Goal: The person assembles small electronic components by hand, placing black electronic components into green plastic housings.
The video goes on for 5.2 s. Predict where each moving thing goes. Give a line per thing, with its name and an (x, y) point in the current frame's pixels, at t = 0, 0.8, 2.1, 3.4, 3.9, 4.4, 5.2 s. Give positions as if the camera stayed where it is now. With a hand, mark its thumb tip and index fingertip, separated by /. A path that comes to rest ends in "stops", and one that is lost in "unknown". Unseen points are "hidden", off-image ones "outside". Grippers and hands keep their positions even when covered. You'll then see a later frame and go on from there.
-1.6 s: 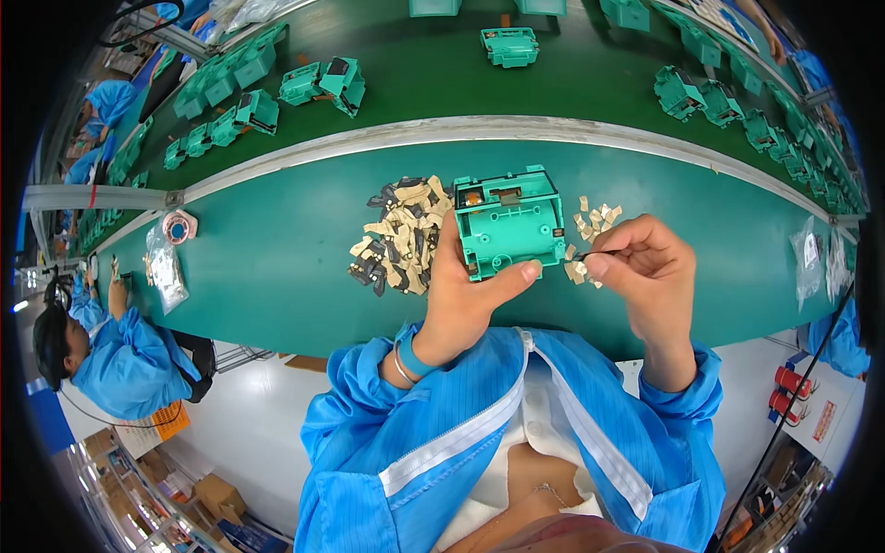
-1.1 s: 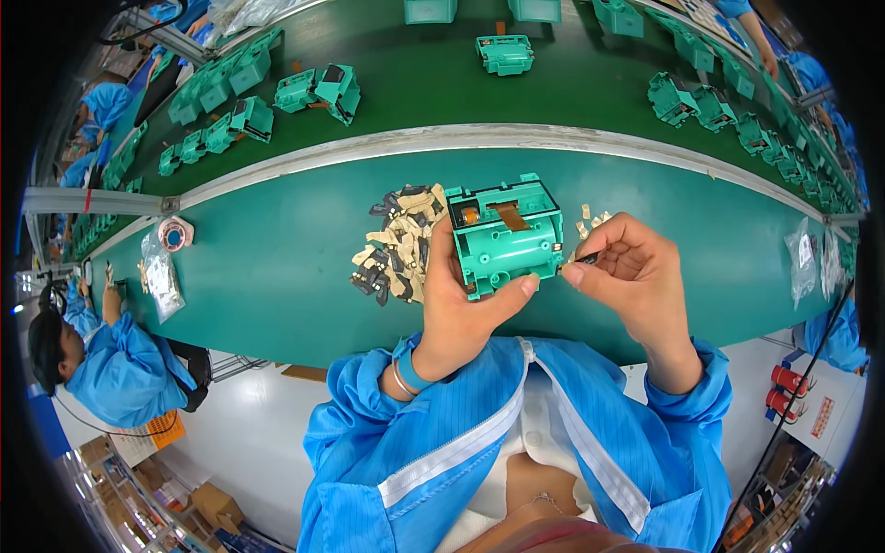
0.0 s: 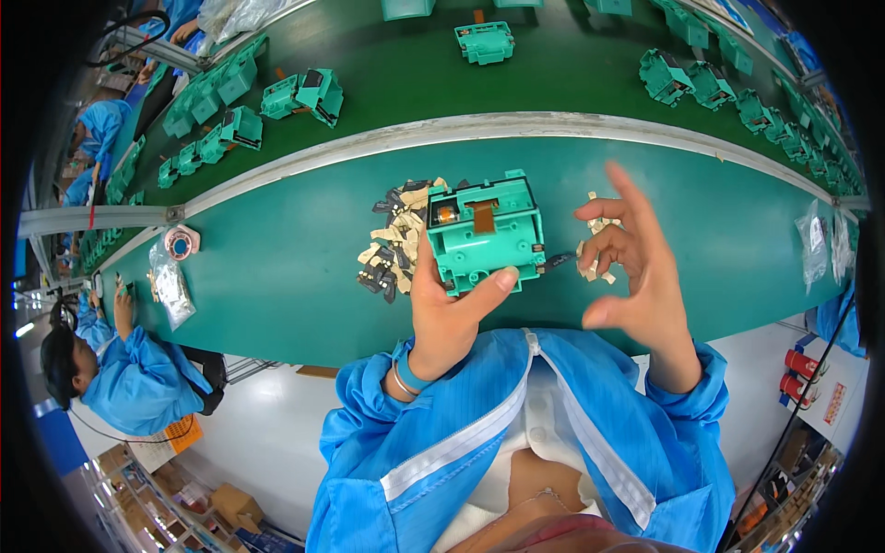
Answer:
green plastic housing: (485, 235) (586, 219) (623, 230) (586, 66) (613, 68) stops
small black adhesive component: hidden hidden hidden (546, 248) (546, 248) (568, 244) (587, 223)
left hand: (510, 273)/(468, 206) (500, 266)/(503, 217) (522, 270)/(533, 221) (505, 239)/(491, 207) (534, 222)/(537, 212) (548, 246)/(565, 224) (497, 241)/(509, 215)
right hand: (576, 305)/(598, 195) (568, 257)/(581, 249) (611, 236)/(606, 224) (600, 71)/(593, 73) (596, 224)/(588, 208) (574, 245)/(573, 220) (592, 227)/(588, 215)

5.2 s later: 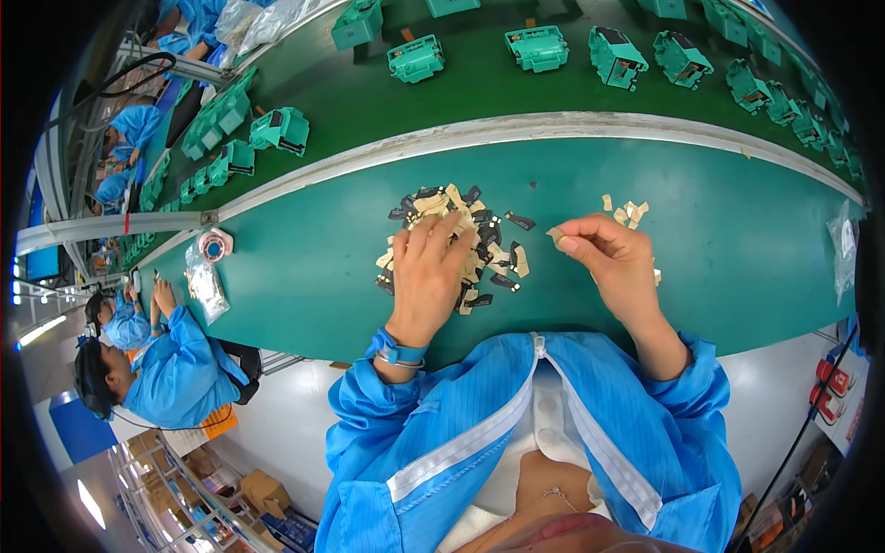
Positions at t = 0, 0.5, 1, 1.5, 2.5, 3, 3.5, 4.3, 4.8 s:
green plastic housing: (682, 59) (682, 59) (682, 59) (682, 59) (682, 59) (682, 59) (682, 59) (592, 221) (589, 211)
small black adhesive component: (556, 236) (572, 237) (580, 264) (587, 268) (601, 267) (605, 268) (635, 237) (686, 177) (651, 242)
left hand: (458, 257)/(469, 229) (497, 258)/(495, 219) (561, 270)/(566, 257) (574, 277)/(577, 266) (591, 280)/(594, 266) (595, 272)/(598, 274) (593, 246)/(589, 241) (592, 255)/(559, 191) (590, 258)/(535, 177)
right hand: (563, 241)/(558, 227) (582, 247)/(587, 218) (586, 269)/(590, 252) (593, 271)/(597, 263) (618, 279)/(616, 263) (627, 275)/(620, 266) (664, 84)/(711, 52) (685, 185)/(692, 152) (635, 253)/(647, 237)

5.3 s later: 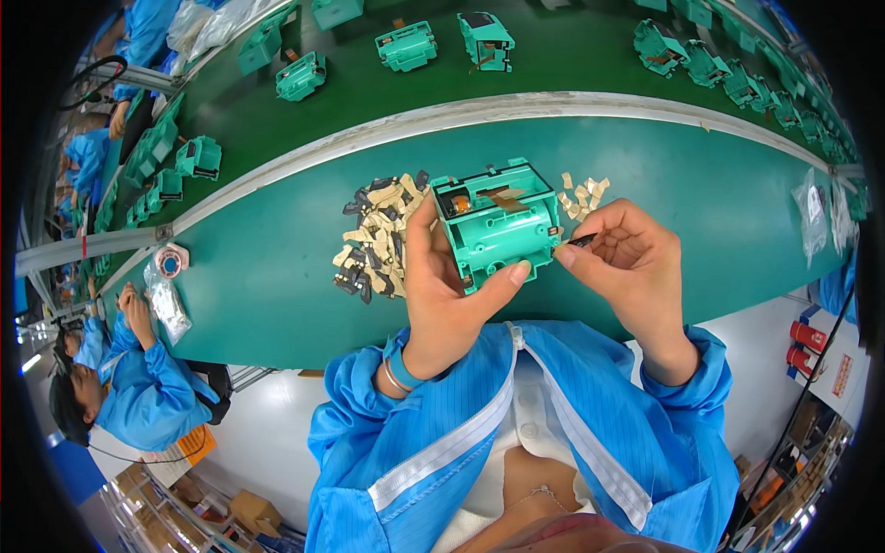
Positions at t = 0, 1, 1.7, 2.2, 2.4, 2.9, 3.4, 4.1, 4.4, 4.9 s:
green plastic housing: (498, 225) (545, 222) (569, 226) (583, 227) (589, 228) (598, 228) (568, 44) (582, 37) stops
small black adhesive component: (582, 241) (553, 259) (552, 269) (560, 271) (567, 269) (551, 264) hidden hidden hidden hidden
small black adhesive component: hidden hidden hidden hidden hidden hidden (512, 272) (547, 263) (562, 261) (557, 284)
left hand: (523, 270)/(451, 181) (493, 268)/(476, 202) (490, 260)/(497, 209) unknown
right hand: (563, 251)/(575, 231) (562, 263)/(578, 249) (569, 264)/(586, 257) (577, 266)/(594, 257) (580, 263)/(597, 251) (582, 240)/(571, 237) (584, 46)/(584, 47) (560, 292)/(548, 280) (558, 284)/(552, 268) (563, 289)/(558, 282)

